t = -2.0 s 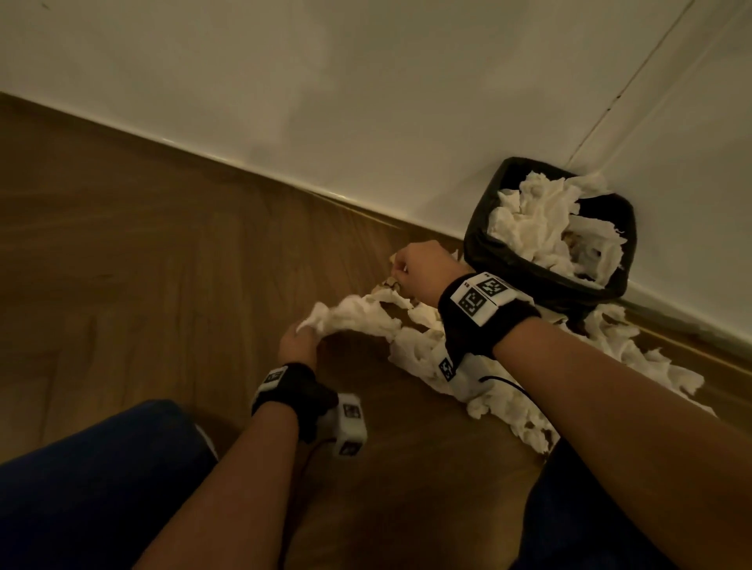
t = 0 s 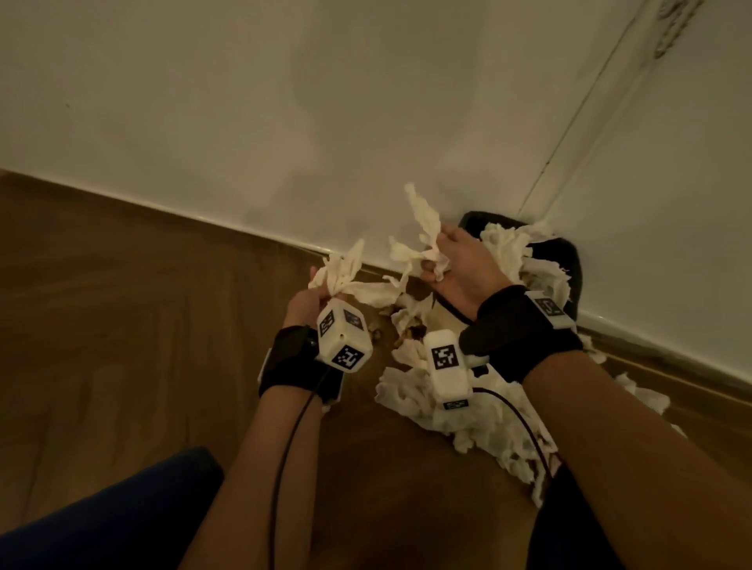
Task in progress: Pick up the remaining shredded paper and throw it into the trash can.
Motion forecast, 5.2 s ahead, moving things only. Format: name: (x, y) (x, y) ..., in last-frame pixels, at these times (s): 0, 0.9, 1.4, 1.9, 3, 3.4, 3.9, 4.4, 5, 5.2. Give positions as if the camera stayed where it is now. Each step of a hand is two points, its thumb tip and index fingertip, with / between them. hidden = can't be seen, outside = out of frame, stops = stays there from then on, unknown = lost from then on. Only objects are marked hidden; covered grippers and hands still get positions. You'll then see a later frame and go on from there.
twisted white paper strip: (350, 277) (492, 257) (484, 249) hidden hidden hidden hidden hidden hidden hidden
torn white paper piece: (423, 235) (523, 277) (509, 282) hidden hidden hidden hidden hidden hidden hidden
brown paper scraps: (380, 327) (380, 327) (380, 327) (380, 327) (380, 327) (360, 339) (364, 335) (372, 306) (546, 209) (587, 225)
tiny white paper scrap: hidden (338, 399) hidden hidden hidden (338, 363) (346, 351) (339, 337) (490, 254) hidden
left hand: (331, 287)/(328, 279) (477, 266)/(490, 247) (489, 283)/(487, 276) (492, 291)/(498, 278) (326, 404)/(326, 397) (336, 362)/(341, 359) (344, 350)/(346, 353) (340, 337)/(337, 332) (457, 249)/(460, 243) (487, 258)/(497, 255)
right hand: (437, 235)/(423, 227) (544, 276)/(530, 280) (519, 283)/(514, 262) (498, 286)/(499, 287) (390, 307)/(383, 309) (353, 347)/(359, 302) (356, 342)/(367, 331) (371, 306)/(361, 309) (513, 223)/(517, 206) (554, 232)/(554, 221)

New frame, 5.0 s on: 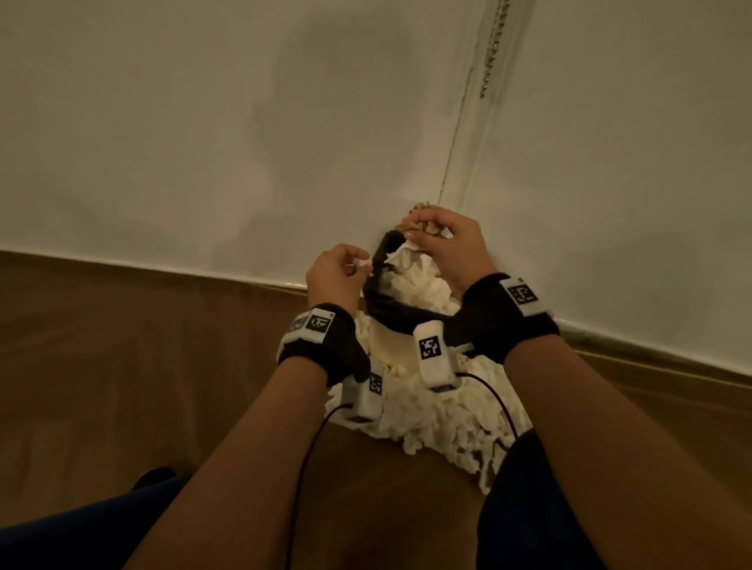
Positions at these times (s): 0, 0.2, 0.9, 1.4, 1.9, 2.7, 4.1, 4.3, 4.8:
brown paper scraps: (421, 221) (465, 230) hidden hidden (448, 296) stops
small white paper wad: hidden hidden hidden hidden hidden hidden (315, 347) (322, 311) (390, 237)
long white paper strip: hidden hidden hidden hidden hidden hidden (385, 325) (391, 278) (448, 221)
left hand: (368, 263)/(368, 258) (397, 269)/(406, 265) (442, 303)/(435, 306) (438, 312)/(432, 316) (354, 298)/(368, 286) (404, 418)/(407, 392) (325, 349)/(327, 343) (331, 319)/(319, 303) (392, 240)/(392, 231)
right hand: (406, 236)/(403, 221) (447, 240)/(445, 230) (431, 284)/(429, 272) (418, 288)/(422, 284) (433, 239)/(438, 252) (416, 369)/(422, 365) (397, 311)/(394, 304) (411, 268)/(408, 261) (465, 212)/(471, 205)

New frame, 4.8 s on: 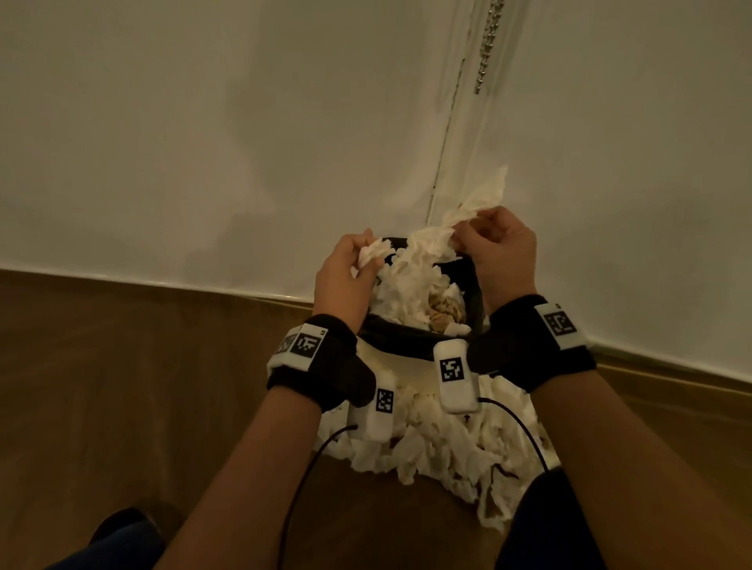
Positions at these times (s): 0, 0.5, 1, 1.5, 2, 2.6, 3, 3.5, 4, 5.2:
small white paper wad: (375, 251) (385, 272) hidden hidden hidden hidden hidden hidden hidden hidden
long white paper strip: (439, 235) (442, 265) (421, 293) (415, 289) hidden hidden hidden hidden hidden hidden
crumpled white paper wad: hidden hidden hidden hidden hidden (347, 427) (322, 423) (297, 406) (258, 415) (286, 353)
long twisted white paper strip: hidden hidden hidden hidden hidden hidden hidden (348, 393) (349, 397) (368, 312)
left hand: (378, 255)/(377, 245) (408, 305)/(407, 297) (413, 318)/(406, 333) (377, 307)/(394, 302) (332, 350)/(345, 346) (337, 455)/(339, 425) (302, 427)/(302, 418) (264, 385)/(281, 400) (269, 414)/(267, 411) (292, 365)/(296, 336)
right hand: (459, 223)/(466, 217) (466, 261)/(455, 256) (419, 314)/(418, 321) (433, 280)/(426, 282) (366, 270)/(366, 270) (342, 362)/(342, 366) (353, 387)/(353, 391) (359, 432)/(354, 393) (354, 452)/(344, 439) (365, 288)/(350, 282)

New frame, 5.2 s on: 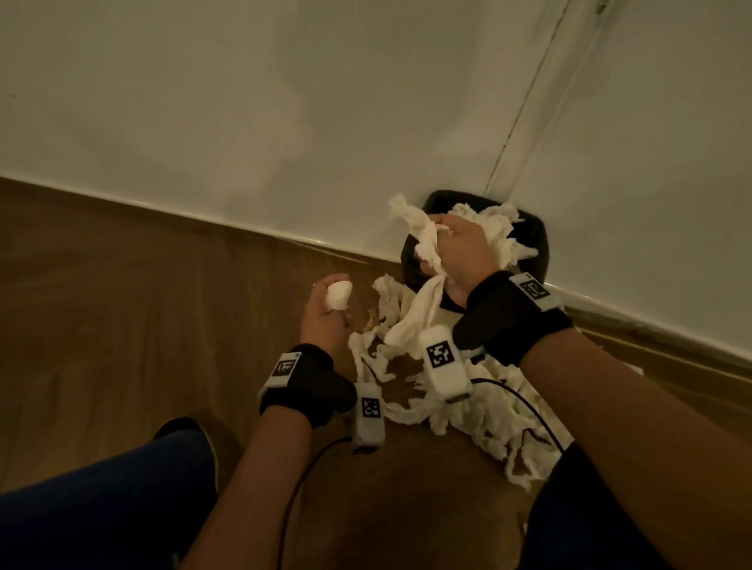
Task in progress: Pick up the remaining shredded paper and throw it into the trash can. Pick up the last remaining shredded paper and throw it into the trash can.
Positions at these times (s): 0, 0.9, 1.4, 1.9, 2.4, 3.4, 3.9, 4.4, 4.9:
crumpled white paper wad: (338, 295) (443, 229) hidden hidden hidden hidden hidden hidden hidden
long twisted white paper strip: (428, 261) (547, 231) (493, 239) hidden hidden hidden hidden hidden hidden
clump of shredded white paper: hidden hidden hidden (443, 396) (443, 396) (443, 396) (443, 396) (443, 396) (453, 381)
left hand: (343, 307)/(351, 279) (454, 255)/(472, 243) (485, 269)/(473, 271) (464, 275)/(455, 280) (465, 272)/(459, 275) (563, 231)/(579, 254) (423, 337)/(437, 335) (391, 385)/(395, 371) (392, 376)/(388, 361)
right hand: (428, 236)/(415, 228) (614, 194)/(591, 201) (496, 245)/(488, 251) (466, 260)/(467, 244) (472, 263)/(470, 273) (660, 276)/(654, 293) (471, 340)/(468, 353) (440, 398)/(433, 371) (392, 416)/(400, 400)

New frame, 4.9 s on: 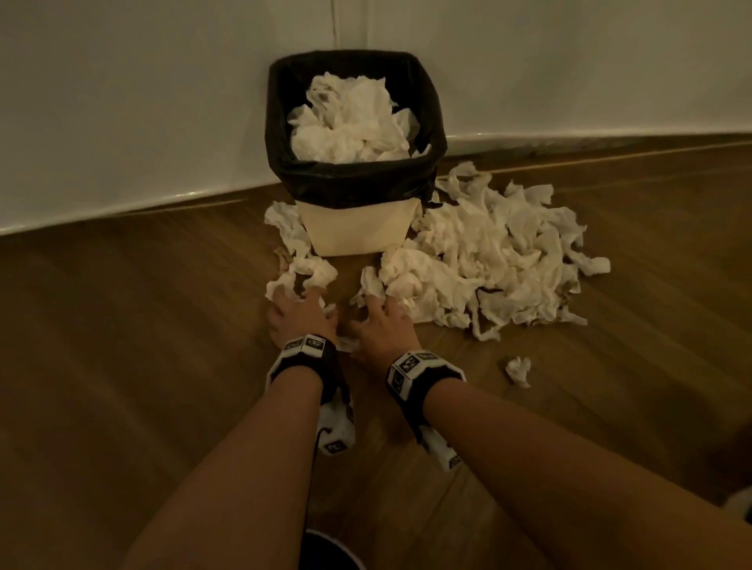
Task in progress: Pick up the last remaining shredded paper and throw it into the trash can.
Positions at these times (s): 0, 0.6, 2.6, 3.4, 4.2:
curled white paper piece: (300, 280) (312, 288) (276, 83) hidden hidden
clump of shredded white paper: (394, 282) (396, 294) (449, 92) (357, 116) hidden
left hand: (332, 308)/(321, 294) (308, 302)/(298, 287) (262, 125)/(290, 91) (344, 142)/(344, 133) (362, 161)/(363, 181)
right hand: (350, 346)/(351, 326) (412, 302)/(419, 281) (470, 117)/(465, 93) (362, 154)/(354, 105) (368, 146)/(364, 137)

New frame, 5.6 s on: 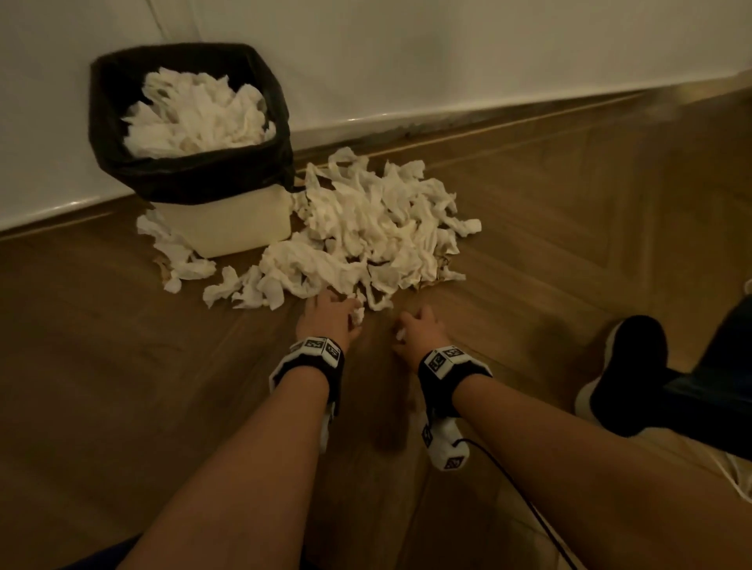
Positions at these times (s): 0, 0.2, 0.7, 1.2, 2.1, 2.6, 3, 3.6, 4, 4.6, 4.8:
small crumpled white paper scrap: (401, 335) (404, 342) (430, 322) hidden hidden hidden hidden hidden hidden hidden hidden
short white paper shred: (357, 313) (355, 314) (343, 292) (249, 158) hidden hidden hidden hidden hidden hidden hidden
left hand: (357, 323)/(358, 305) (355, 321)/(350, 316) (346, 288)/(344, 300) (236, 161)/(256, 139) (206, 131)/(206, 140) (65, 151)/(67, 140) (193, 272)/(203, 265) (217, 306)/(225, 309) (219, 307)/(213, 294) (211, 307)/(217, 291) (209, 290)/(221, 284)
right hand: (396, 342)/(398, 323) (403, 338)/(400, 335) (419, 311)/(410, 306) (357, 192)/(349, 187) (222, 151)/(235, 161) (220, 182)/(216, 173) (261, 291)/(257, 287) (272, 321)/(270, 307) (279, 305)/(280, 279) (284, 284)/(294, 284) (278, 275)/(279, 282)

